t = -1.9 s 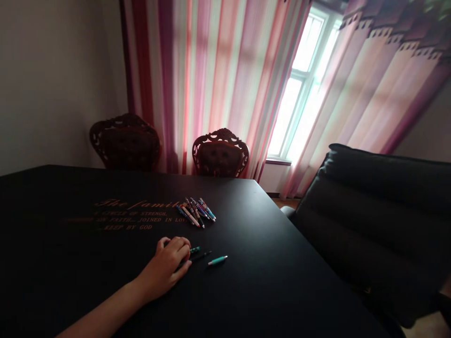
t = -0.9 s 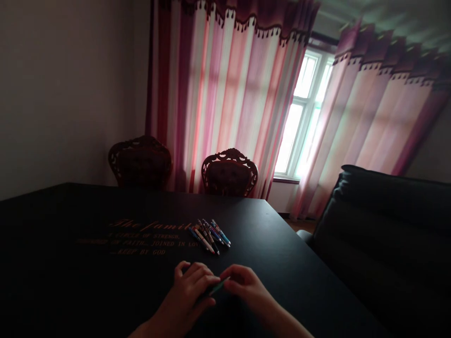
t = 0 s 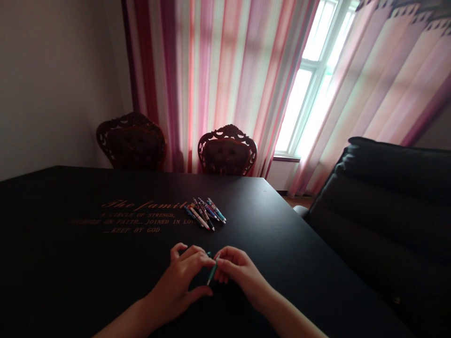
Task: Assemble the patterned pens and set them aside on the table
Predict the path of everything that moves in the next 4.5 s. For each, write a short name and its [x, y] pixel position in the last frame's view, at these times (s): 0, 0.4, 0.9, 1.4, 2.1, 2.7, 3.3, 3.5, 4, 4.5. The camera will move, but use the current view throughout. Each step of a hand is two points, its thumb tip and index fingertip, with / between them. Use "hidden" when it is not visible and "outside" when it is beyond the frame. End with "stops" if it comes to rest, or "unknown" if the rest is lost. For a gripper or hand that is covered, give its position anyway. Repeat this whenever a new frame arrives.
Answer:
teal pen grip section: [212, 273] [212, 277] [211, 284] [207, 289] [203, 265] [203, 265] [207, 259] [208, 260] [208, 257] [209, 255]
green patterned pen barrel: [207, 253] [207, 253] [207, 253] [207, 253] [207, 253] [190, 249] [196, 246] stops
white pen tip insert: hidden hidden hidden [221, 259] [234, 259] [232, 249] [222, 258] [221, 258] [219, 256] [219, 254]
left hand: [213, 293]/[215, 267] [212, 294]/[215, 269] [209, 297]/[210, 279] [203, 296]/[210, 285] [188, 257]/[189, 251] [190, 258]/[189, 252] [200, 264]/[202, 260] [201, 265]/[203, 262] [202, 259]/[202, 256] [205, 257]/[202, 256]
right hand: [216, 260]/[216, 263] [216, 261]/[214, 267] [213, 263]/[216, 272] [230, 242]/[229, 249] [242, 264]/[238, 253] [238, 253]/[239, 254] [230, 263]/[230, 262] [230, 262]/[229, 261] [223, 258]/[221, 255] [224, 254]/[228, 255]

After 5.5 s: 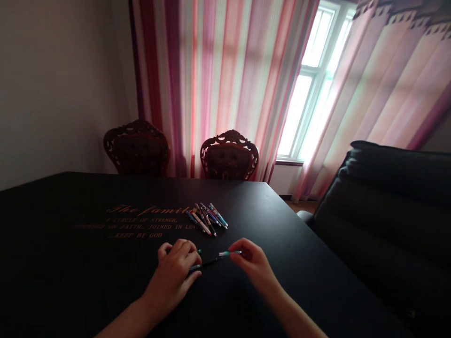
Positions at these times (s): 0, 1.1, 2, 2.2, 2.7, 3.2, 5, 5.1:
teal pen grip section: [228, 253] [230, 257] [233, 253] [234, 251] [228, 258] [225, 267] [230, 249] [229, 249]
green patterned pen barrel: [197, 252] [197, 252] [191, 254] [195, 254] [204, 263] [206, 269] [211, 250] [213, 252]
dark pen refill: [205, 265] [209, 260] [214, 253] [217, 252] [218, 260] hidden hidden hidden
left hand: [198, 273]/[202, 266] [194, 263]/[196, 264] [191, 259]/[194, 250] [187, 257]/[192, 256] [196, 266]/[201, 265] [200, 272]/[205, 269] unknown
right hand: [227, 256]/[229, 255] [231, 256]/[230, 255] [232, 255]/[231, 253] [235, 252]/[234, 250] [229, 261]/[228, 255] [227, 252]/[232, 280] [234, 251]/[235, 246] [233, 253]/[235, 248]

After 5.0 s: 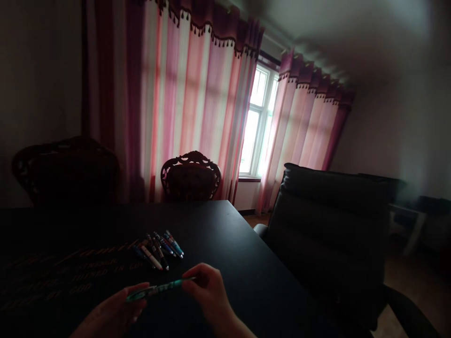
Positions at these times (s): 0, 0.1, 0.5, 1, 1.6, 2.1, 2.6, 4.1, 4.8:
teal pen grip section: [178, 283] [177, 283] [175, 284] [174, 285] [270, 324] hidden hidden hidden outside
green patterned pen barrel: [151, 291] [153, 292] [147, 289] [148, 289] [252, 303] hidden hidden hidden [229, 311]
pink patterned pen barrel: hidden hidden hidden hidden hidden hidden hidden [130, 329] [134, 320]
black pen grip section: hidden hidden hidden hidden hidden hidden hidden [154, 323] [157, 313]
right hand: [181, 284]/[185, 278] [180, 287]/[184, 280] [179, 291]/[181, 282] [177, 292]/[179, 285] [275, 327]/[275, 336] unknown

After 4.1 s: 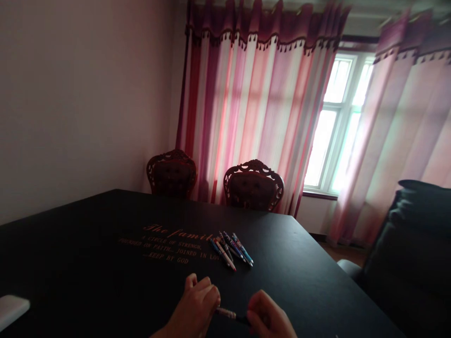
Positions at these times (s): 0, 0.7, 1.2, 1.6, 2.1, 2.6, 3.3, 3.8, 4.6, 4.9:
pink patterned pen barrel: [225, 313] [226, 306] [226, 306] [220, 295] [224, 294] [224, 294] [222, 294] [221, 295] [225, 294] [218, 294]
black pen grip section: [243, 319] [243, 310] [247, 315] [268, 297] [254, 307] [257, 309] [245, 327] [266, 299] [253, 313] [259, 303]
dark pen refill: hidden hidden hidden [252, 301] [233, 307] [226, 303] [242, 298] [242, 298] [234, 311] [239, 298]
left hand: [215, 296]/[218, 308] [215, 294]/[218, 303] [214, 294]/[218, 303] [217, 295]/[219, 295] [218, 312]/[221, 306] [220, 312]/[223, 300] outside/[237, 312] [214, 298]/[215, 300] [223, 309]/[222, 309] [216, 300]/[217, 287]

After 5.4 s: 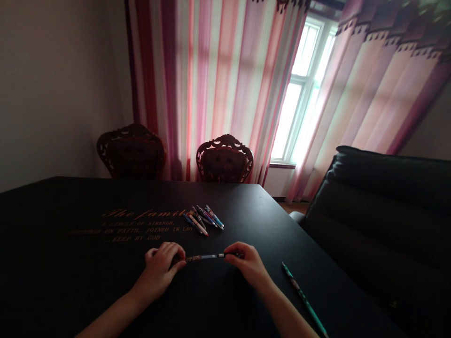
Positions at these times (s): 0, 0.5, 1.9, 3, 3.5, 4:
pink patterned pen barrel: [192, 258] [203, 268] [202, 266] [264, 224] [302, 280] [303, 282]
black pen grip section: [230, 254] [220, 266] [217, 264] [282, 242] [318, 307] [319, 308]
left hand: [183, 262]/[184, 261] [193, 275]/[196, 270] [195, 271]/[196, 266] unknown
right hand: [225, 258]/[224, 254] [216, 261]/[217, 272] [218, 257]/[220, 272] [284, 247]/[281, 247] [328, 309]/[317, 310] [323, 306]/[320, 304]

